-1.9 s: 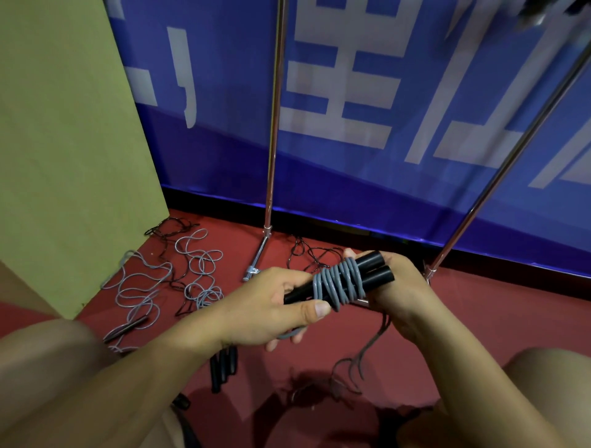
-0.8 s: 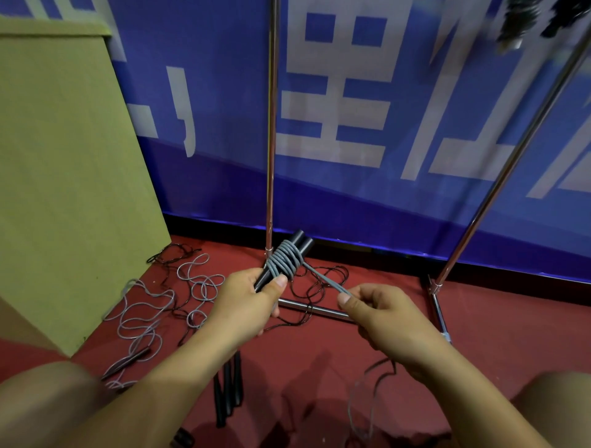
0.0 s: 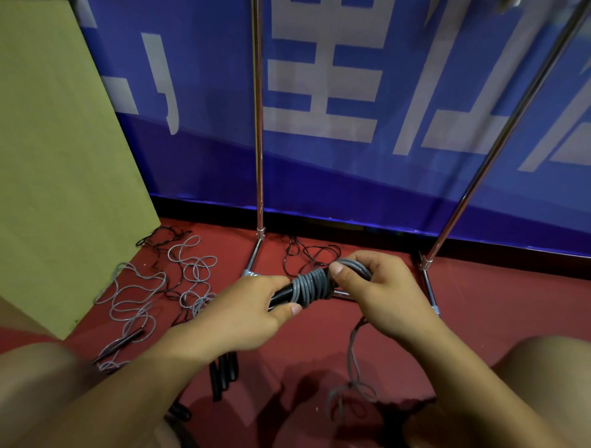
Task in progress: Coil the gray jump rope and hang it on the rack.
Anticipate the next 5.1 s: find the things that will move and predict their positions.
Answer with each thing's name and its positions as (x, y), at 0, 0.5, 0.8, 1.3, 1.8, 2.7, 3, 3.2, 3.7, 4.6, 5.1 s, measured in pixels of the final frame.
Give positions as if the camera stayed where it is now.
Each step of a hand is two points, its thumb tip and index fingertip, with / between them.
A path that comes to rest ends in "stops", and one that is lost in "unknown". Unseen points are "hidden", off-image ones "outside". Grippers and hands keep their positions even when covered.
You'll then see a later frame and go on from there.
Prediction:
gray jump rope with black handles: (309, 287) (321, 299) (323, 304) (333, 307) (326, 276) (299, 238) (296, 239) (284, 233) (286, 244) (329, 306) (332, 308)
left hand: (300, 305)/(298, 298) (305, 319)/(289, 317) (307, 325)/(285, 322) (312, 327)/(313, 334) (314, 304)/(317, 306) (297, 258)/(295, 272) (293, 258)/(289, 272) (282, 253)/(274, 270) (282, 262)/(270, 268) (318, 323)/(324, 290) (316, 326)/(319, 306)
right hand: (331, 264)/(335, 281) (340, 258)/(348, 280) (338, 260)/(354, 284) (336, 263)/(345, 258) (329, 275)/(318, 280) (303, 281)/(289, 280) (300, 292)/(290, 289) (296, 294)/(295, 303) (302, 292)/(311, 305) (327, 268)/(334, 276) (328, 268)/(339, 271)

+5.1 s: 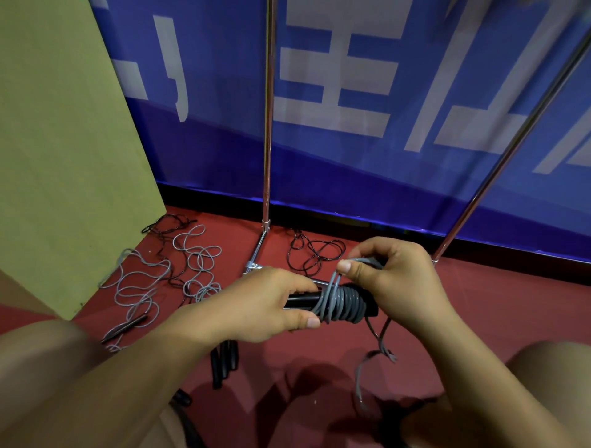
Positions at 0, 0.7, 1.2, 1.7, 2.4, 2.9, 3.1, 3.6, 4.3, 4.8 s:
gray jump rope with black handles: (338, 303) (349, 321) (341, 258) (319, 233) (307, 232) (308, 247) (313, 276) (328, 301) (351, 322) (338, 261)
left hand: (321, 320)/(325, 300) (320, 336)/(328, 327) (320, 288)/(330, 281) (305, 256)/(297, 262) (295, 250)/(281, 254) (293, 264)/(275, 264) (301, 291)/(295, 279) (308, 309)/(315, 291) (310, 327)/(319, 314) (310, 286)/(315, 273)
right hand: (336, 262)/(348, 265) (345, 265)/(351, 266) (344, 282)/(334, 270) (311, 278)/(303, 273) (326, 259)/(333, 293) (335, 255)/(333, 293) (336, 254)/(327, 283) (348, 254)/(337, 273) (338, 265)/(348, 266) (328, 287)/(325, 290)

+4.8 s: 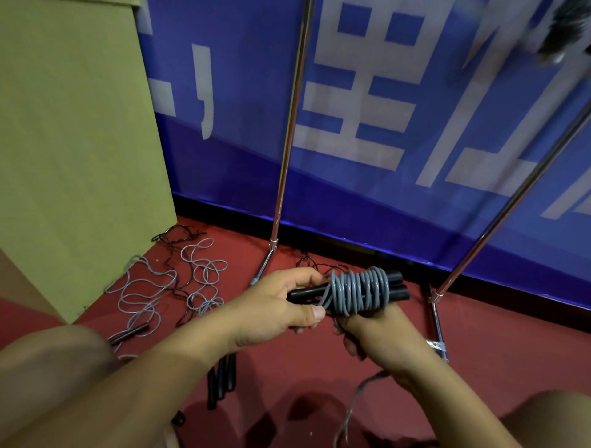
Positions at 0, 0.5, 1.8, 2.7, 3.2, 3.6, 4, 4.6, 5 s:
gray jump rope with black handles: (354, 291) (341, 269) (324, 283) (351, 348) (369, 336) (379, 298) (339, 249) (328, 262) (324, 257)
left hand: (326, 313)/(332, 301) (317, 290)/(311, 290) (306, 297)/(295, 292) (324, 344)/(336, 333) (330, 328)/(344, 323) (343, 310)/(346, 305) (318, 268)/(317, 277) (305, 278)/(298, 277) (302, 271)/(298, 269)
right hand: (340, 315)/(339, 319) (335, 291)/(338, 324) (341, 300)/(354, 328) (344, 298)/(351, 309) (356, 287)/(361, 290) (359, 296)/(365, 292) (324, 297)/(327, 308) (313, 319)/(321, 337) (333, 315)/(322, 325)

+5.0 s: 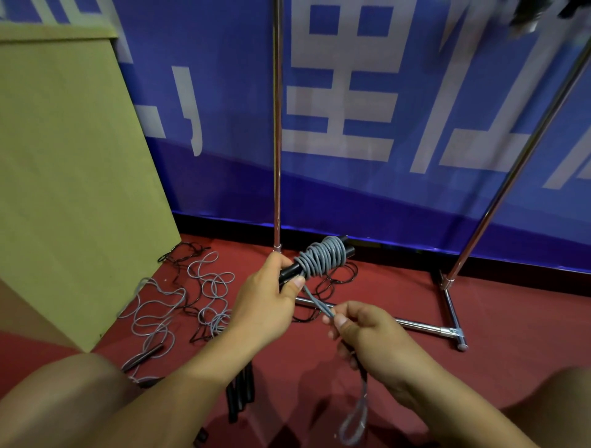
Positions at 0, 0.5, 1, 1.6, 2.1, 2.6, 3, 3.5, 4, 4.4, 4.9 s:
gray jump rope with black handles: (319, 258) (317, 262) (333, 309) (363, 355) (370, 355) (348, 266) (327, 265) (322, 291) (336, 345) (343, 342) (326, 325)
left hand: (299, 275)/(294, 273) (294, 273)/(286, 270) (313, 310)/(308, 303) (332, 344)/(334, 335) (329, 340)/(331, 330) (313, 282)/(315, 272) (305, 276)/(297, 281) (314, 294)/(298, 290) (322, 308)/(320, 309) (322, 280)/(332, 293) (310, 263)/(328, 276)
right hand: (335, 315)/(325, 327) (324, 314)/(313, 338) (349, 289)/(345, 312) (359, 277)/(360, 303) (348, 285)/(355, 291) (330, 305)/(335, 318) (314, 322)/(314, 325) (322, 311)/(341, 333) (336, 295)/(348, 321) (341, 287)/(331, 311) (339, 289)/(336, 302)

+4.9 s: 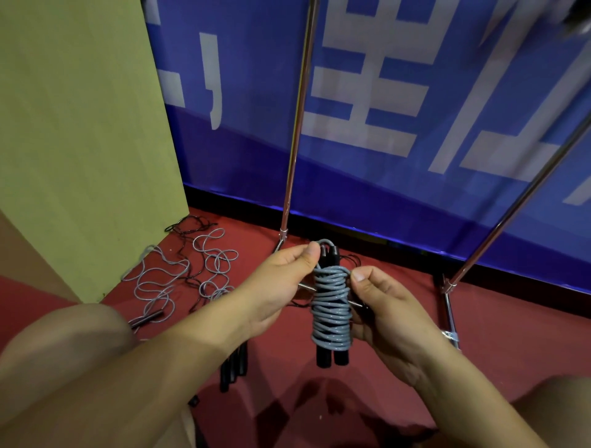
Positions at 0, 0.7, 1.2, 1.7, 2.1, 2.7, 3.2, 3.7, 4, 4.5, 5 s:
gray jump rope with black handles: (331, 307) (332, 289) (312, 297) (307, 299) (314, 309) (324, 314) (319, 313) (322, 322) (323, 326) (320, 323) (320, 330)
left hand: (322, 244)/(338, 260) (328, 261)/(345, 261) (316, 249)/(331, 269) (313, 239)/(338, 275) (339, 255)/(345, 287) (334, 264)/(349, 285) (340, 269)/(348, 271) (344, 280)/(352, 284) (347, 284)/(358, 285) (344, 276)/(357, 282) (348, 285)/(352, 296)
right hand: (348, 274)/(344, 286) (338, 270)/(338, 281) (325, 286)/(319, 293) (339, 274)/(327, 284) (362, 257)/(352, 272) (352, 262)/(362, 272) (364, 272)/(356, 258) (363, 268)/(348, 262) (362, 270)/(346, 266) (359, 272)/(337, 268) (355, 276)/(348, 282)

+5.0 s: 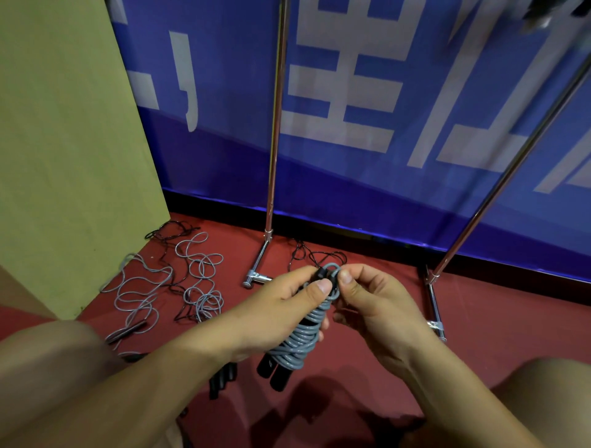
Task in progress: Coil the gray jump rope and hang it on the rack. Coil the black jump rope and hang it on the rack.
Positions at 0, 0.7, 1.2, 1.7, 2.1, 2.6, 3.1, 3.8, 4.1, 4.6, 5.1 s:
gray jump rope with black handles: (303, 332) (313, 301) (315, 298) (327, 256) (372, 166) (457, 4) outside outside outside outside hidden
left hand: (329, 284)/(335, 295) (340, 311)/(326, 307) (346, 311)/(337, 293) (349, 269)/(350, 250) (413, 121)/(411, 121) outside outside outside outside/(443, 17) (265, 229)/(272, 254) (256, 303)/(253, 312)
right hand: (336, 275)/(330, 281) (341, 275)/(343, 294) (348, 269)/(352, 282) (396, 218)/(393, 232) (427, 104)/(409, 102) outside outside outside outside/(492, 8) (328, 239)/(326, 249) (287, 302)/(292, 312)

